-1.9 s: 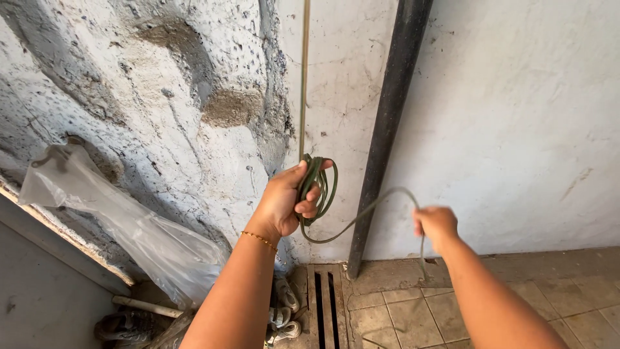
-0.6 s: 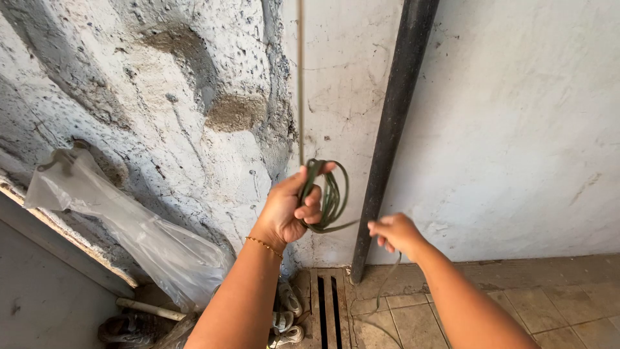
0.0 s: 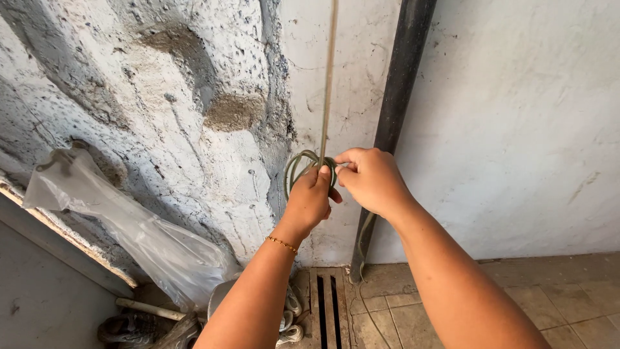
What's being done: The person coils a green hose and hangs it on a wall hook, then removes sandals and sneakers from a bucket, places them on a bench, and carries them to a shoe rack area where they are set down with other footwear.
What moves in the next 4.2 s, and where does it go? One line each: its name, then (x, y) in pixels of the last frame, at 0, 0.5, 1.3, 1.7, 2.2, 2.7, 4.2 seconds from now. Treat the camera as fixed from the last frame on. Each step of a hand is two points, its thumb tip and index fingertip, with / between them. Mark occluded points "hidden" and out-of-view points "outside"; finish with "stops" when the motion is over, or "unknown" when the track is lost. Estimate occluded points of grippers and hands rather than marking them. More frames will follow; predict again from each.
green hose: (310, 172) (307, 180) (307, 203) (321, 200) (314, 204) (292, 195) (321, 223)
left hand: (325, 167)/(335, 178) (285, 158)/(306, 155) (295, 177)/(319, 187) (322, 173)/(332, 188) (300, 182)/(324, 196) (299, 174)/(318, 183) (295, 196)/(313, 227)
right hand: (342, 171)/(336, 164) (326, 236)/(317, 227) (412, 216)/(414, 231) (378, 170)/(373, 188) (393, 180)/(390, 197) (305, 173)/(309, 192) (444, 268)/(444, 278)

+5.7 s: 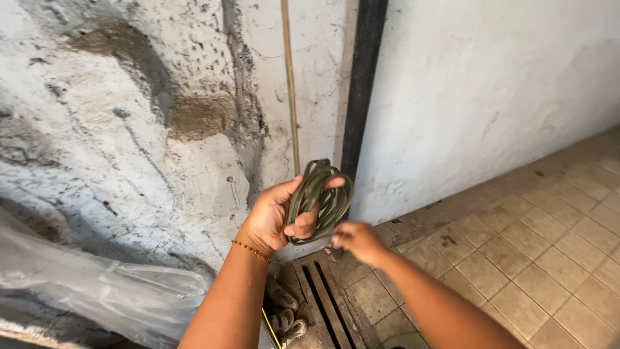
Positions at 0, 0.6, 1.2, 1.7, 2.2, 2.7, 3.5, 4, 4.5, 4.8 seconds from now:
green hose: (321, 201) (302, 159) (312, 172) (333, 191) (328, 172) (349, 203) (351, 213) (288, 214) (339, 220) (360, 245)
left hand: (297, 168)/(325, 195) (334, 154)/(339, 179) (295, 145)/(320, 139) (338, 165)/(354, 189) (358, 158)/(362, 184) (316, 172)/(350, 173) (388, 220)/(376, 242) (333, 187)/(316, 199) (333, 205)/(342, 187) (365, 255)/(387, 232)
right hand: (335, 242)/(335, 239) (348, 147)/(348, 144) (346, 243)/(340, 243) (370, 185)/(376, 191) (375, 160)/(364, 155) (373, 271)/(363, 265) (398, 184)/(402, 186) (343, 227)/(335, 211) (343, 292)/(340, 287) (354, 266)/(361, 274)

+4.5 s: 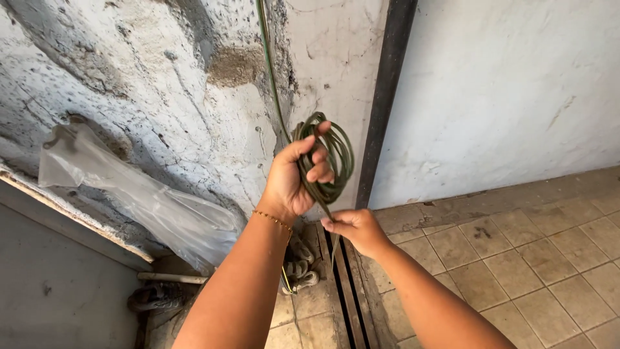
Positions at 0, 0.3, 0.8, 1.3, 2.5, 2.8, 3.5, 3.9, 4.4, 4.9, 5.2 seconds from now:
green hose: (325, 160) (341, 185) (341, 170) (282, 154) (353, 197) (337, 169) (296, 161) (310, 182) (285, 180) (280, 152) (265, 154)
left hand: (312, 139)/(327, 127) (321, 176)/(350, 164) (352, 180)/(363, 171) (323, 123)/(323, 140) (337, 185)/(375, 189) (362, 196)/(365, 202) (278, 122)/(299, 131) (293, 153)/(335, 157) (291, 189)/(305, 200) (325, 156)/(320, 168) (303, 129)/(306, 139)
right hand: (325, 227)/(323, 223) (344, 211)/(349, 219) (368, 126)/(368, 109) (349, 125)/(355, 93) (385, 199)/(387, 197) (405, 134)/(412, 132) (327, 216)/(318, 211) (340, 240)/(336, 234) (378, 158)/(380, 152) (346, 129)/(344, 126) (326, 173)/(317, 162)

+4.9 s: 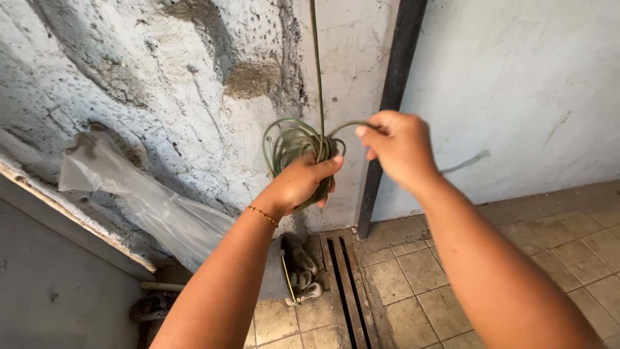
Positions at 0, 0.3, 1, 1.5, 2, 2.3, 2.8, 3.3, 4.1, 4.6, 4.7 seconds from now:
green hose: (300, 155) (285, 157) (324, 159) (336, 155) (334, 157) (323, 163) (317, 162) (326, 153) (286, 145) (290, 123) (293, 126)
left hand: (343, 158)/(336, 170) (321, 134)/(322, 144) (361, 150)/(355, 136) (357, 162)/(371, 156) (372, 152)/(373, 146) (376, 145)/(372, 154) (358, 159)/(335, 163) (341, 151)/(312, 130) (330, 135)/(322, 115) (325, 123)/(302, 94) (330, 126)/(307, 99)
right hand: (363, 134)/(360, 131) (343, 175)/(335, 164) (353, 168)/(378, 152) (362, 162)/(375, 153) (371, 167)/(382, 141) (393, 152)/(404, 136) (388, 122)/(424, 107) (355, 105)/(351, 96) (348, 108)/(345, 114) (329, 129)/(331, 126) (336, 137)/(332, 119)

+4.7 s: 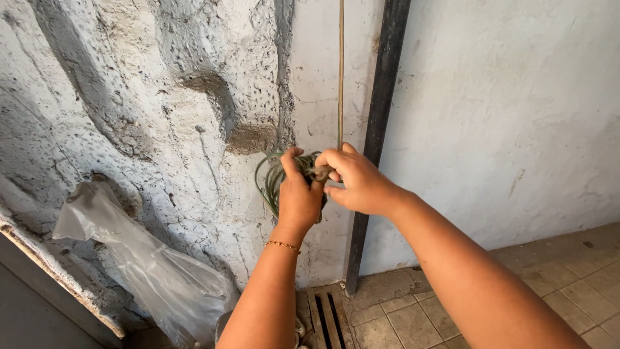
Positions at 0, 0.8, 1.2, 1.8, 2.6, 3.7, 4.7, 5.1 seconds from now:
green hose: (289, 177) (323, 213) (326, 219) (307, 206) (321, 214) (324, 166) stops
left hand: (321, 177)/(302, 155) (334, 207)/(319, 182) (336, 209)/(324, 193) (332, 226)/(305, 182) (317, 194)/(319, 185) (276, 287)/(269, 273) outside outside
right hand: (326, 187)/(323, 171) (324, 193)/(312, 183) (314, 213)/(315, 205) (329, 200)/(331, 202) (330, 235)/(332, 237) (260, 306)/(250, 301) outside (278, 338)/(286, 335)

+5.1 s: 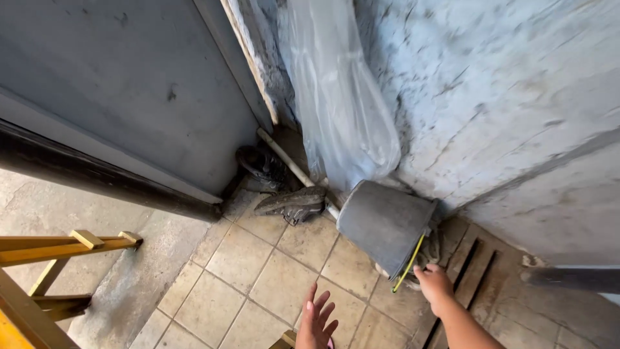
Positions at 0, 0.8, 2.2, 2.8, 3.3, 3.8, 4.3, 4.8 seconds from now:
gray bucket with yellow handle: (386, 228) (367, 237) (343, 266) (362, 299) outside outside hidden hidden
pair of beige strap sandals: hidden (374, 267) (354, 278) (370, 309) outside outside outside outside
left hand: (307, 300)/(314, 283) (325, 316)/(325, 300) (349, 343)/(346, 327) outside outside outside outside outside
right hand: (414, 265)/(424, 266) (377, 243)/(376, 248) (330, 327)/(329, 311) (391, 330)/(389, 320) outside outside outside outside

